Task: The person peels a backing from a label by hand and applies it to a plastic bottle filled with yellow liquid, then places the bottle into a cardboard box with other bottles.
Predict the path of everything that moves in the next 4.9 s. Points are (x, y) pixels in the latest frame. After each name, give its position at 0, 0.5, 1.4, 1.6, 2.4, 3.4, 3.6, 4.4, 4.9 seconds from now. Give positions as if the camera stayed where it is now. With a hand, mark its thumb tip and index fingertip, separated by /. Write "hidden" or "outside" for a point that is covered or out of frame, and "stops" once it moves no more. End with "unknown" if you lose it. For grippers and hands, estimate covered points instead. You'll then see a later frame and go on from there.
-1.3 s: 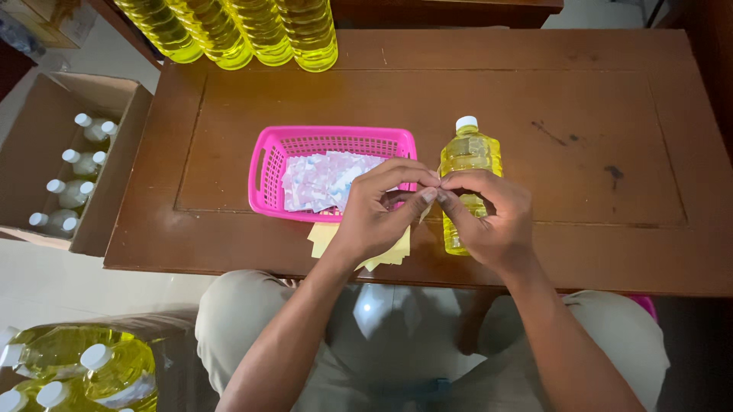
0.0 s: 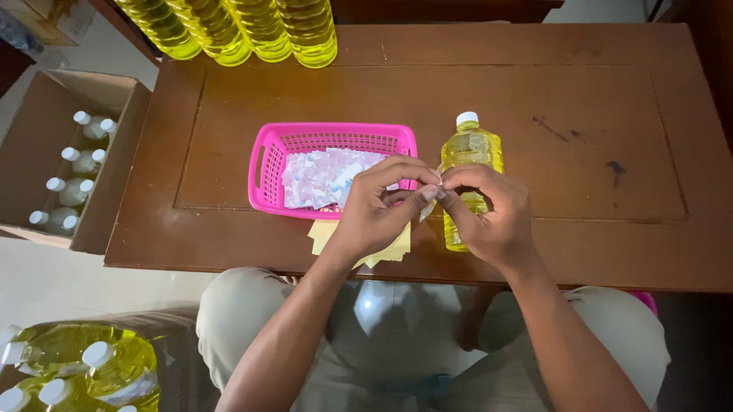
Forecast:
pink and white printed label: (431, 199) (430, 199) (431, 199) (430, 199) (435, 180) (441, 150) (443, 143) (419, 148) (433, 174)
yellow label backing paper: hidden hidden hidden hidden (426, 181) (419, 168) (421, 165) (417, 166) (415, 166)
left hand: (433, 190)/(436, 180) (433, 187)/(441, 171) (435, 189)/(437, 170) (433, 188)/(439, 168) (413, 173)/(419, 159) (411, 186)/(410, 156) (418, 183)/(416, 161) (411, 174)/(417, 164) (407, 172)/(410, 153)
right hand: (441, 183)/(445, 186) (440, 185)/(443, 189) (437, 185)/(442, 180) (436, 184)/(443, 180) (438, 183)/(435, 184) (429, 192)/(445, 176) (432, 188)/(438, 177) (455, 178)/(446, 168) (442, 184)/(453, 163)

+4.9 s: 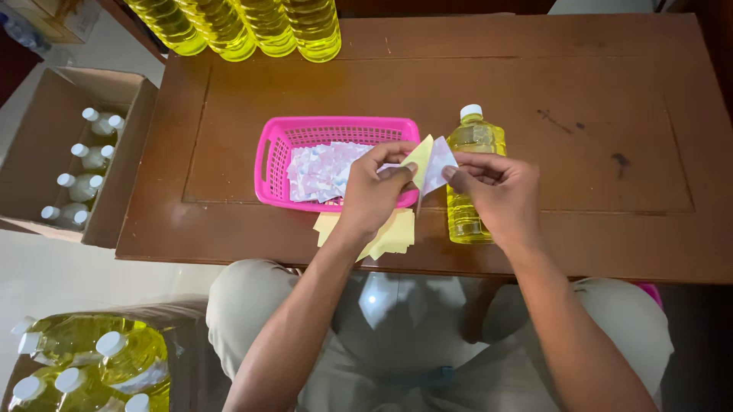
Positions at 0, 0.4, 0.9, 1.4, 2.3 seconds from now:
yellow label backing paper: (419, 159) (420, 154) (421, 148) (422, 141) (403, 154)
left hand: (411, 165)/(414, 146) (404, 135)/(436, 152) (426, 174)/(432, 158) (418, 171)/(413, 154) (411, 167)/(385, 153)
right hand: (446, 176)/(457, 156) (459, 169)/(466, 160) (467, 169)/(470, 156) (475, 164)/(480, 153) (482, 165)/(488, 153)

